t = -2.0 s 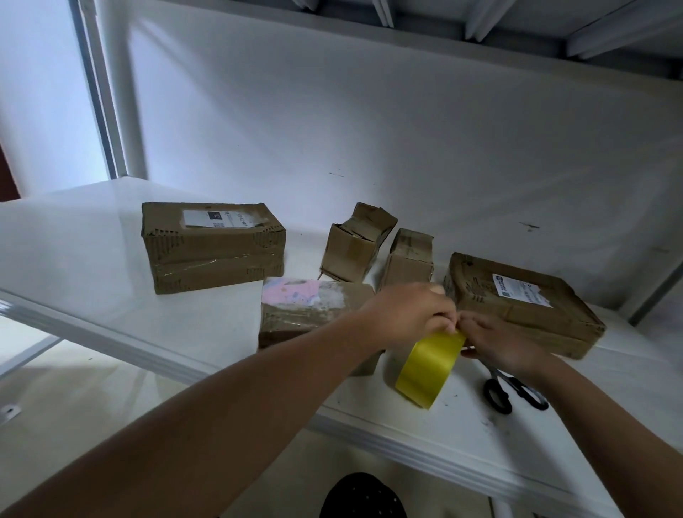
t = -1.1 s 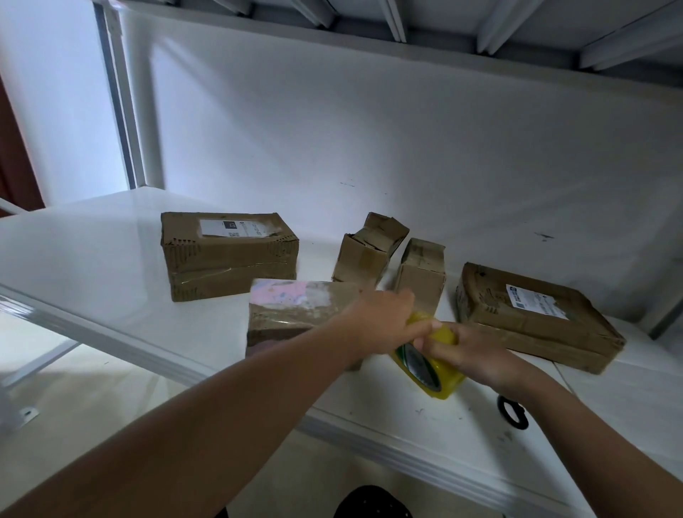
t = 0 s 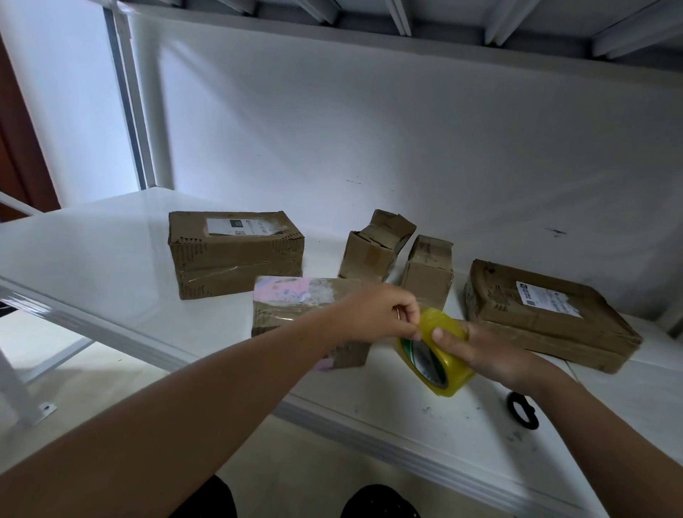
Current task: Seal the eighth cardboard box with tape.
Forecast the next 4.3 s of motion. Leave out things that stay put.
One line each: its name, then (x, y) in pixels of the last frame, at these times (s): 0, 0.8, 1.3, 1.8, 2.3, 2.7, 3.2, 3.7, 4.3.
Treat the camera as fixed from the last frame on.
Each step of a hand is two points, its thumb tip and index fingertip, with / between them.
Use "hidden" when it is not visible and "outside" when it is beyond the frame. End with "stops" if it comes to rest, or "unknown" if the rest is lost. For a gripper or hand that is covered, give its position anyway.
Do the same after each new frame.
yellow packing tape roll: (435, 352) (430, 353) (432, 354) (430, 354) (432, 353) (432, 350) (414, 346) (420, 369) (411, 356)
small cardboard box with pink label: (303, 310) (303, 310) (303, 310) (303, 310) (303, 310) (303, 310) (303, 310) (303, 310) (314, 323)
left hand: (418, 335)/(415, 327) (416, 320)/(423, 309) (421, 320)/(421, 320) (420, 321)/(420, 319) (414, 306)/(415, 311) (405, 282)/(415, 290) (461, 273)/(470, 255) (448, 294)/(448, 259) (336, 332)/(326, 268)
right hand: (431, 328)/(421, 340) (420, 334)/(408, 337) (422, 335)/(412, 338) (421, 332)/(412, 339) (413, 329)/(416, 345) (415, 361)/(421, 355) (502, 262)/(465, 287) (440, 315)/(425, 316) (425, 300)/(421, 305)

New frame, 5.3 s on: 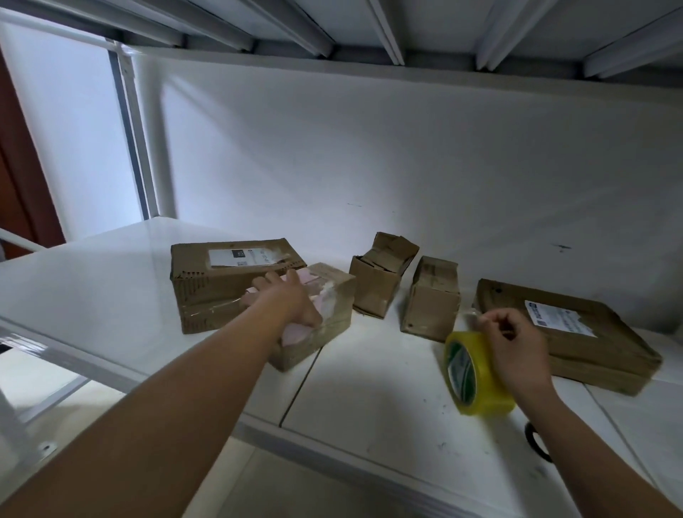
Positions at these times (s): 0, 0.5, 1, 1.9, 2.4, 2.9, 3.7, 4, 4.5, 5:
yellow packing tape roll: (476, 374) (460, 369) (463, 365) (457, 363) (455, 364) (450, 362) (444, 367) (441, 366) (455, 366) (431, 410)
small cardboard box with pink label: (313, 315) (323, 276) (342, 186) (334, 268) stops
torn cardboard box with white shipping label: (224, 281) (224, 281) (224, 281) (243, 274) (228, 276) (242, 304) (258, 318) (260, 322) (320, 347) (327, 358)
left hand: (321, 316)/(291, 269) (320, 270)/(275, 223) (334, 208)/(299, 182) (240, 301)/(218, 248) (213, 272)/(211, 262) (271, 300)/(243, 269) (210, 285)/(220, 303) (288, 295)/(253, 277) (285, 301)/(290, 332) (458, 349)/(443, 322)
right hand: (482, 316)/(478, 319) (438, 315)/(439, 321) (441, 309)/(441, 315) (432, 310)/(430, 316) (431, 311)/(429, 317) (420, 308)/(420, 316) (411, 317)/(411, 325) (405, 322)/(407, 329) (468, 309)/(459, 317) (430, 342)/(426, 351)

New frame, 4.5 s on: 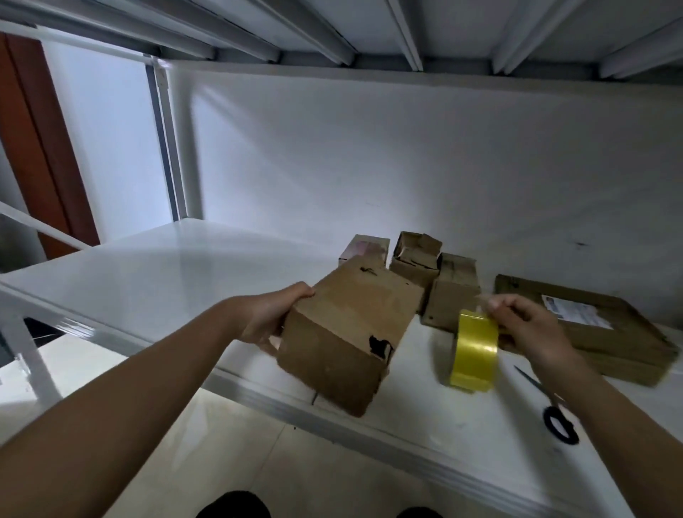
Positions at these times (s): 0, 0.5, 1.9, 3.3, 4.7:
yellow packing tape roll: (475, 351) (454, 388) (500, 357) (436, 398) (432, 400)
left hand: (316, 291)/(319, 320) (479, 332)/(463, 309) (369, 262)/(376, 263) (328, 266)/(329, 259) (311, 290)/(308, 289)
right hand: (487, 299)/(479, 306) (452, 327)/(449, 335) (459, 281)/(478, 334) (390, 338)/(399, 349) (391, 343)/(402, 363)

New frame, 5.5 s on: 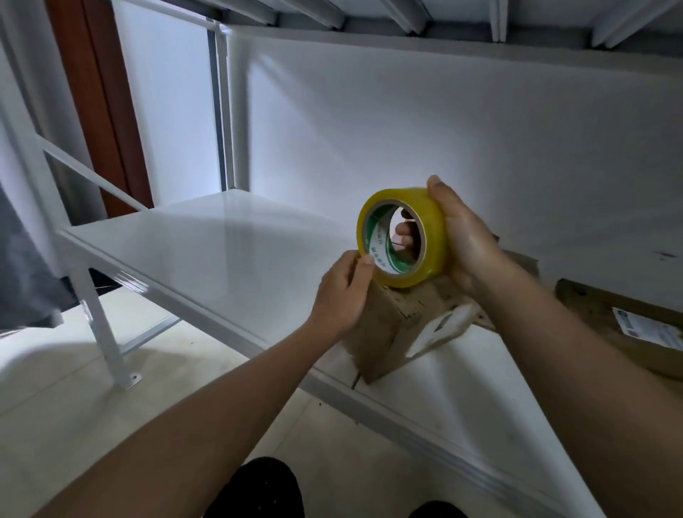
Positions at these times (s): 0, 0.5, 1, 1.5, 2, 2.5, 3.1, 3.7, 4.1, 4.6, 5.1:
yellow packing tape roll: (402, 237) (383, 234) (383, 235) (392, 245) (410, 252) (413, 252) (467, 325) (454, 339) (436, 379) (464, 343) (390, 262)
torn cardboard box with white shipping label: (411, 318) (402, 319) (401, 320) (416, 317) (419, 320) (419, 321) (396, 306) (399, 293) (410, 300) (400, 299) (412, 321)
left hand: (373, 254)/(377, 264) (408, 317)/(362, 249) (403, 316)/(362, 254) (405, 315)/(363, 254) (410, 318)/(370, 257) (411, 319)/(372, 261) (412, 319)/(368, 257) (395, 239)/(370, 248) (392, 249)/(367, 273) (371, 252)/(358, 287) (396, 333)/(356, 251)
right hand: (425, 177)/(396, 216) (414, 188)/(382, 230) (396, 195)/(378, 231) (378, 189)/(375, 223) (382, 195)/(387, 226) (389, 195)/(392, 228) (425, 257)/(431, 280) (444, 291)/(430, 304) (424, 332)/(414, 335) (469, 308)/(430, 321) (388, 212)/(376, 231)

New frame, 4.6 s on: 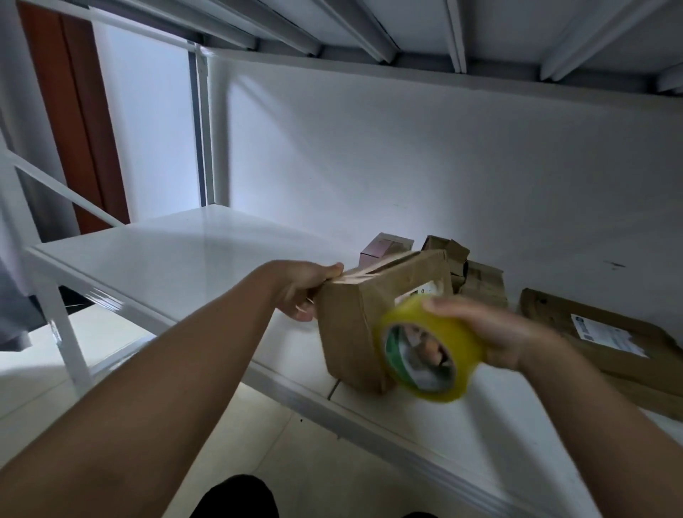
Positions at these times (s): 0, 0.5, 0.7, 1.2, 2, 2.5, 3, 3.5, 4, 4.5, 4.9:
yellow packing tape roll: (427, 348) (360, 274) (356, 272) (407, 318) (422, 327) (429, 340) (441, 411) (439, 401) (426, 392) (424, 390) (428, 381)
torn cardboard box with white shipping label: (374, 310) (378, 331) (376, 329) (359, 310) (385, 299) (396, 292) (419, 312) (408, 309) (399, 310) (396, 310) (390, 312)
left hand: (346, 265)/(334, 299) (368, 342)/(331, 265) (377, 375)/(313, 268) (388, 366)/(353, 271) (388, 370)/(359, 268) (392, 379)/(375, 280) (400, 365)/(373, 276) (382, 290)/(353, 267) (380, 288)/(340, 276) (352, 276)/(337, 294) (348, 277)/(341, 301)
right hand: (428, 315)/(398, 329) (357, 228)/(347, 246) (352, 227)/(342, 244) (376, 261)/(382, 296) (422, 292)/(403, 305) (406, 290)/(400, 324) (404, 352)/(418, 368) (399, 346)/(410, 352) (392, 334)/(399, 360) (392, 331)/(393, 363) (405, 327)/(398, 352)

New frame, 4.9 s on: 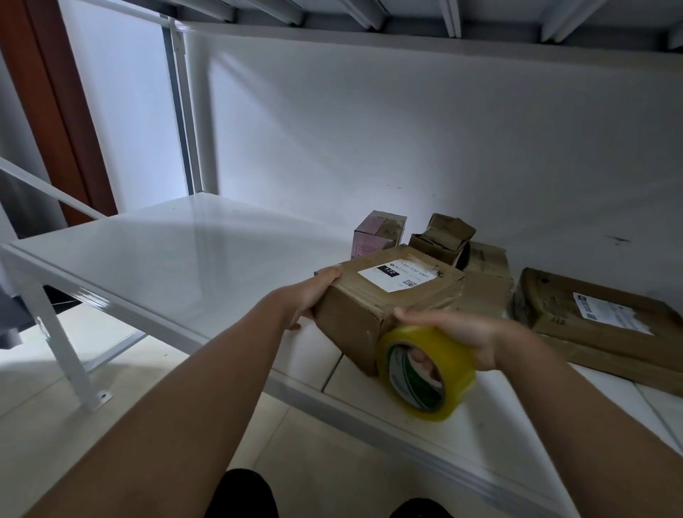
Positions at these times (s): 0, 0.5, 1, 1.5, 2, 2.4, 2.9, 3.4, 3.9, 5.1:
yellow packing tape roll: (425, 371) (392, 233) (383, 232) (378, 231) (439, 318) (430, 331) stops
torn cardboard box with white shipping label: (384, 299) (388, 303) (401, 300) (399, 298) (391, 280) (392, 280) (416, 269) (403, 271) (411, 273) (409, 272)
left hand: (339, 264)/(334, 289) (388, 289)/(359, 246) (405, 316)/(345, 241) (399, 313)/(346, 244) (399, 310)/(347, 245) (361, 311)/(315, 261) (426, 272)/(379, 236) (422, 272)/(380, 236) (423, 279)/(378, 238) (414, 277)/(378, 249)
right hand: (399, 315)/(393, 341) (393, 193)/(382, 206) (390, 190)/(372, 218) (374, 184)/(367, 219) (398, 264)/(409, 298) (404, 283)/(403, 309) (416, 289)/(400, 307) (430, 292)/(407, 298) (431, 295)/(410, 300) (416, 286)/(409, 301)

